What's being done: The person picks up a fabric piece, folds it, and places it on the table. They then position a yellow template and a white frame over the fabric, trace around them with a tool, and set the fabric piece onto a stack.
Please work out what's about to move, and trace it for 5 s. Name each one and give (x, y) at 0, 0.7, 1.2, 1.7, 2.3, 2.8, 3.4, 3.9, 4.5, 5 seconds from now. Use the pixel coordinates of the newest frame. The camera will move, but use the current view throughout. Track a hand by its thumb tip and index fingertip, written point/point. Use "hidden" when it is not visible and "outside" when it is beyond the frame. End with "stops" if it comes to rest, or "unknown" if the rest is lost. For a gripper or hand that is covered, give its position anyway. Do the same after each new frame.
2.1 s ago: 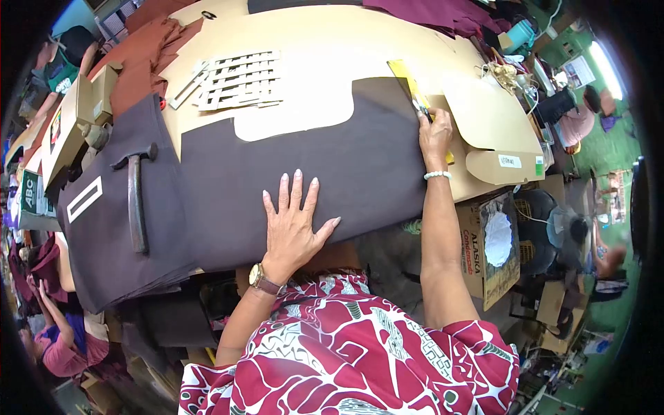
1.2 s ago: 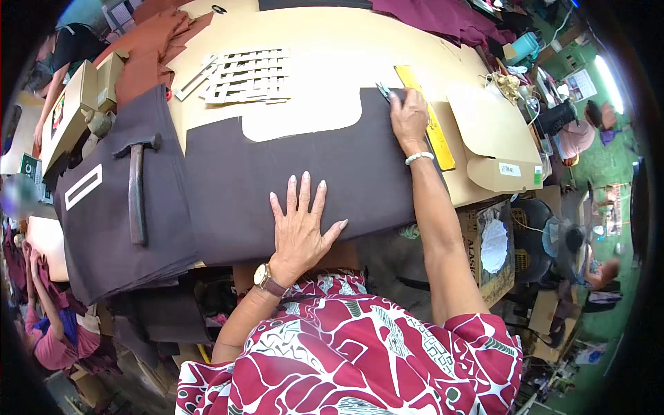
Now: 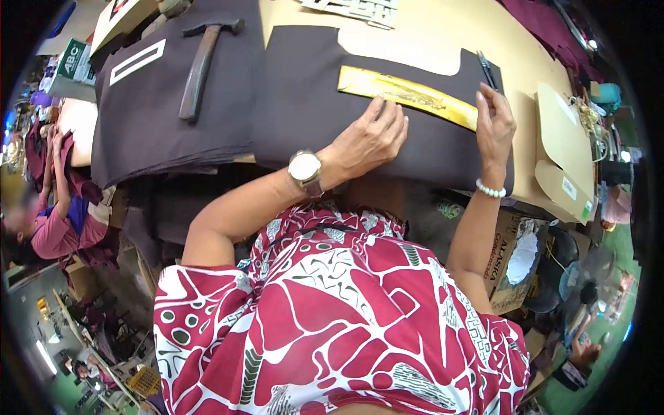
left hand: (390, 140)/(400, 117) (375, 114)/(376, 84) (342, 108)/(315, 71) (356, 124)/(328, 81) (349, 104)/(315, 56) (360, 119)/(335, 77) (355, 118)/(338, 89) (356, 117)/(338, 82) (355, 117)/(338, 85) (351, 115)/(327, 79)
right hand: (480, 94)/(482, 86) (480, 124)/(493, 120) (480, 119)/(490, 112) (493, 140)/(508, 133) (493, 103)/(500, 94) (458, 106)/(467, 97) (462, 106)/(466, 100) (463, 105)/(469, 99) (463, 105)/(468, 99) (486, 116)/(492, 108)

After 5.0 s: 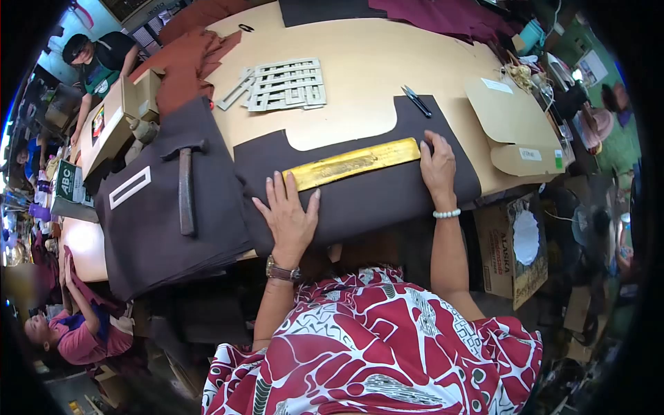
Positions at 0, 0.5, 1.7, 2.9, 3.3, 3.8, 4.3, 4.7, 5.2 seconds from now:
dark blue thread snips: (418, 102) (428, 102) (439, 116) (438, 112) (431, 88) (388, 80) (426, 109) stops
left hand: (314, 195)/(286, 173) (306, 195)/(275, 173) (303, 190)/(292, 173) (302, 183)/(299, 172) (305, 186)/(305, 168) (305, 189)/(305, 168) (307, 186)/(303, 170) (307, 185)/(304, 170) (262, 94)/(255, 67)
right hand: (425, 142)/(427, 132) (435, 114)/(430, 110) (422, 147)/(422, 137) (439, 119)/(444, 115) (434, 95)/(436, 87) (395, 89)/(396, 81) (323, 81)/(323, 73) (318, 74)/(318, 73) (316, 73)/(311, 69)

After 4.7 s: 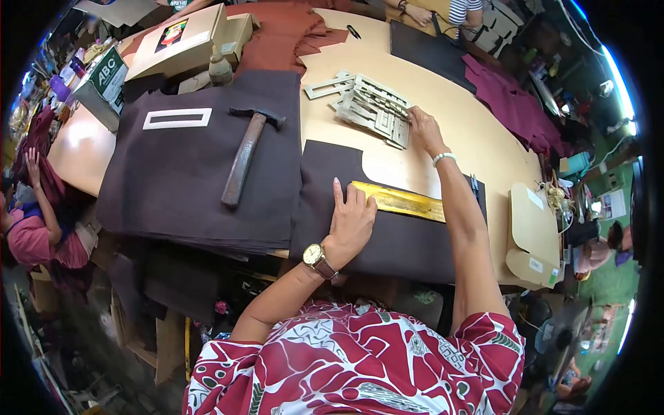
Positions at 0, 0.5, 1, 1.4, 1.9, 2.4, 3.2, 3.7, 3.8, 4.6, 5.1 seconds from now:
yellow strip template: (405, 202) (405, 202) (405, 202) (405, 202) (412, 204) (409, 203) (415, 206) (415, 206) (415, 206) (408, 194) (412, 159)
white rectangular frame: (382, 98) (383, 106) (408, 131) (431, 219) (409, 224) (409, 226) (407, 225) (413, 226) (412, 226) (404, 224) (404, 224)
left hand: (365, 214)/(368, 199) (357, 107)/(363, 78) (348, 116)/(354, 87) (378, 142)/(388, 133) (374, 217)/(381, 189) (375, 220)/(382, 189) (376, 225)/(386, 213) (363, 233)/(384, 223) (362, 233)/(383, 223) (374, 246)/(373, 219) (378, 254)/(376, 226)
right hand: (409, 117)/(408, 115) (411, 117)/(408, 111) (437, 148)/(437, 140) (464, 226)/(467, 213) (442, 229)/(450, 218) (444, 228)/(454, 219) (441, 231)/(446, 228) (379, 236)/(399, 214) (392, 238)/(411, 217) (429, 212)/(447, 196) (413, 173)/(428, 146)

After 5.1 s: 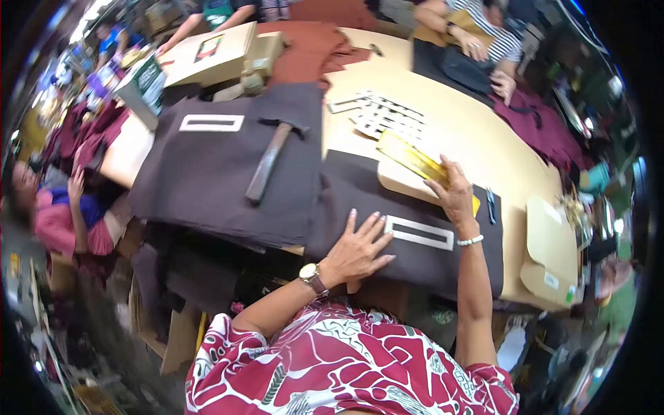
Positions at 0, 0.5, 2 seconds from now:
dark blue thread snips: (491, 205) (491, 205) (513, 209)
yellow strip template: (426, 168) (379, 144) (510, 220)
left hand: (390, 258)/(389, 232) (392, 253)/(388, 232) (349, 221)/(335, 198)
right hand: (427, 182)/(441, 156) (383, 159)/(394, 130) (506, 215)/(513, 214)

